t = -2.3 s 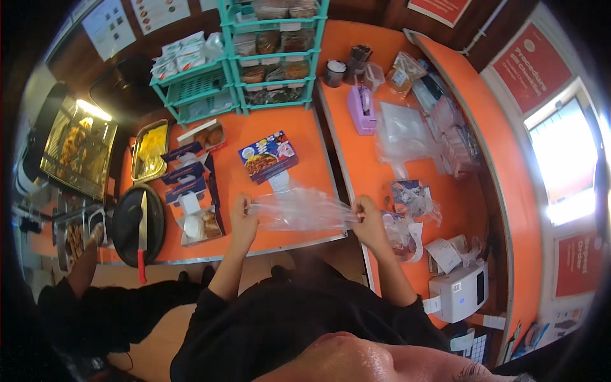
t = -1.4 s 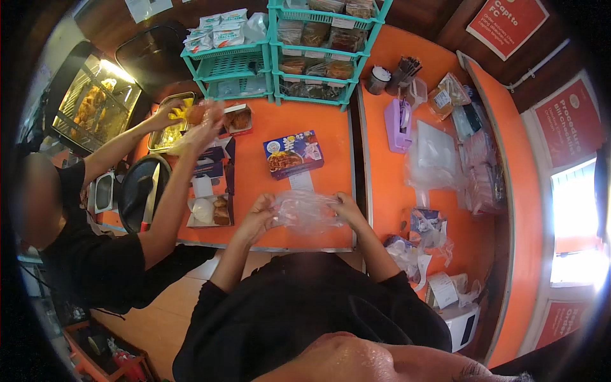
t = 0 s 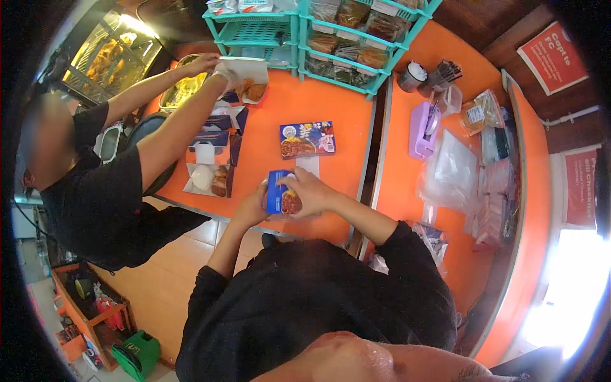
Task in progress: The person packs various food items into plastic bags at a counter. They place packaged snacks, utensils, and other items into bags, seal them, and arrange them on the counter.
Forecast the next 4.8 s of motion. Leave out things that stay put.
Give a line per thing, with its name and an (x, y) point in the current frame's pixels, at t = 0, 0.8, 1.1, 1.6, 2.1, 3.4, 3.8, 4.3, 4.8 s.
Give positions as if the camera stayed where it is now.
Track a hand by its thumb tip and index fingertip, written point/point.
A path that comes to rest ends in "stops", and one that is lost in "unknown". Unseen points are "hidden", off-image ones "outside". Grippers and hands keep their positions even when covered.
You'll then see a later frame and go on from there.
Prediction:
clear plastic bag: (291, 216) (304, 203) (308, 198) (295, 197) (298, 199) (291, 188) (294, 192) stops
blue printed food box: (307, 139) (307, 139) (307, 139) (307, 139) (307, 140) (291, 186) (292, 189) (314, 199) (314, 199)
left hand: (273, 206)/(273, 186) (260, 211)/(262, 197) (268, 206)/(270, 190) (259, 211)/(260, 187) (255, 206)/(254, 190) (252, 204)/(261, 184) (239, 189)/(246, 171) (387, 175)/(402, 163) (505, 198)/(519, 188)
right hand: (293, 217)/(278, 183) (286, 222)/(269, 188) (285, 216)/(275, 186) (307, 216)/(297, 194) (299, 158)/(279, 135) (276, 213)/(263, 183) (302, 215)/(301, 199) (500, 243)/(501, 245) (511, 265)/(513, 263)

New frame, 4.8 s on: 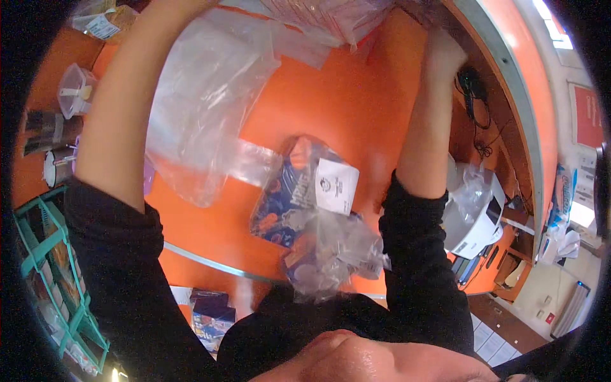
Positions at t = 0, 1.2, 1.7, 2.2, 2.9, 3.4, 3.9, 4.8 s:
large plastic bag of black cutlery: (420, 11) (376, 123) (399, 149) (404, 141) (403, 140) (399, 136) (401, 153) (386, 176)
left hand: outside (356, 192)/(303, 133) (343, 169)/(273, 112) (353, 157)/(382, 121) (362, 146)/(400, 106) (384, 143)/(398, 110) (402, 139)/(405, 109) (391, 125)/(386, 99)
right hand: (454, 9)/outside (440, 135)/(455, 125) (344, 205)/(373, 173) (357, 215)/(380, 204) (358, 215)/(381, 205) (355, 220)/(372, 213) (362, 258)/(371, 256) (354, 280)/(351, 261)

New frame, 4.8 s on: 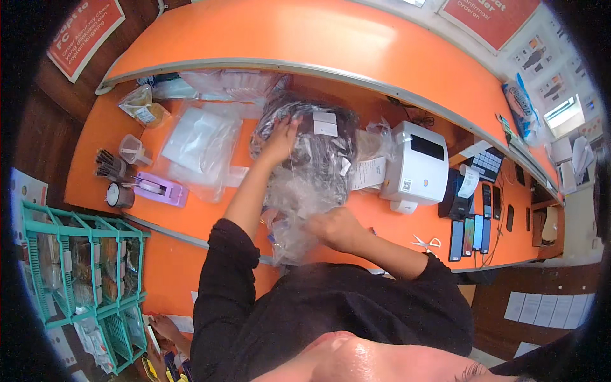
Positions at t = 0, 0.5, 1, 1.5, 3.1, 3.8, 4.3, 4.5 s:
large plastic bag of black cutlery: (305, 153) (303, 149) (304, 150) (303, 147) (318, 125) (335, 117) (336, 110) (335, 107)
left hand: (300, 127)/(301, 118) (296, 201)/(293, 191) (270, 187)/(272, 171) (290, 197)/(291, 175) (306, 142)/(275, 137) (310, 96)/(294, 84) (302, 93)/(315, 98) (302, 91)/(315, 96)
right hand: (315, 230)/(301, 209) (326, 185)/(327, 168) (353, 159)/(345, 148) (320, 176)/(332, 164) (324, 127)/(325, 105) (316, 105)/(321, 91) (306, 89)/(310, 74) (310, 87)/(315, 71)

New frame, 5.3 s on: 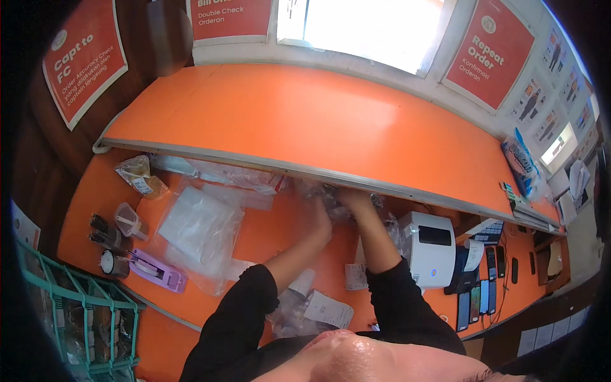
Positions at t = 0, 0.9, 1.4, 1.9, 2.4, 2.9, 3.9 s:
bundle of wrapped black spoons: hidden hidden (326, 200) (318, 256) (242, 317) (232, 343) (251, 315)
right hand: (323, 178)/(331, 159) (312, 165)/(317, 151) (337, 187)/(344, 176) (322, 276)/(321, 253) (267, 329)/(265, 312) (270, 295)/(275, 290) (257, 318)/(249, 292)

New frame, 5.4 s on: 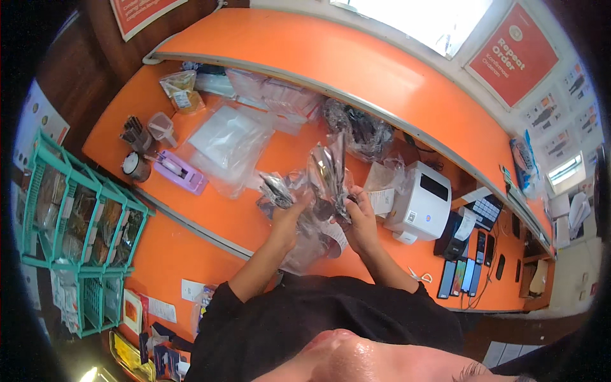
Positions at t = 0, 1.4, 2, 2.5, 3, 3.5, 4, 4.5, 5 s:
bundle of wrapped black spoons: (284, 194) (260, 205) (267, 207) (260, 210) (259, 211) (264, 202) (178, 255) (157, 325) (103, 318)
small set of wrapped black cutlery: hidden hidden hidden hidden hidden hidden hidden (200, 260) (187, 296)
left hand: (307, 196)/(304, 189) (279, 199)/(267, 197) (284, 201)/(257, 174) (277, 202)/(258, 184) (291, 208)/(262, 184) (282, 200)/(264, 179) (209, 228)/(198, 220) (188, 280)/(180, 275) (102, 324)/(102, 315)
right hand: (347, 200)/(348, 188) (326, 203)/(319, 188) (317, 211)/(312, 195) (310, 213)/(303, 202) (306, 215)/(298, 204) (298, 216)/(291, 195) (326, 131)/(322, 112) (199, 264)/(197, 258) (194, 302)/(185, 293)

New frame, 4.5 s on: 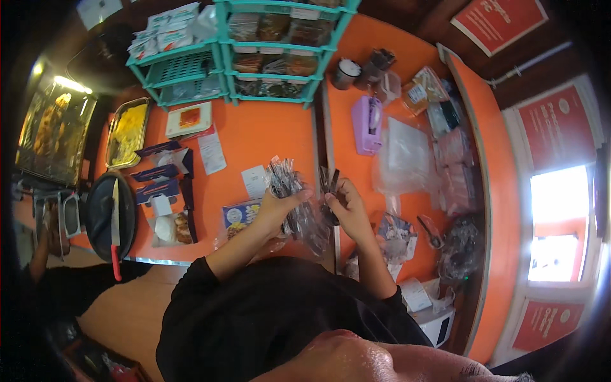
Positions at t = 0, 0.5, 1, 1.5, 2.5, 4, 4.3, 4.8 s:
clear plastic bag: (243, 224) (243, 224) (243, 224) (243, 224) (253, 225) (236, 234) (242, 222) (265, 224)
blue printed food box: (244, 218) (244, 218) (244, 218) (244, 218) (255, 215) (228, 225) (239, 225) (265, 227)
bundle of wrapped black spoons: (294, 202) (178, 94) (190, 69) stops
small set of wrapped black cutlery: (329, 194) (265, 187) (298, 171) (235, 234) hidden hidden hidden hidden
left hand: (306, 191)/(298, 177) (157, 90)/(167, 86) (184, 70)/(183, 68) (219, 238)/(207, 220) (254, 230)/(248, 222) (248, 231)/(239, 227) (244, 222)/(231, 222) (260, 223)/(251, 222)
right hand: (325, 194)/(328, 190) (265, 198)/(264, 182) (298, 177)/(296, 171) (246, 244)/(239, 240) (258, 227)/(253, 213) (287, 252)/(292, 250) (269, 210)/(263, 201) (368, 96)/(368, 95)

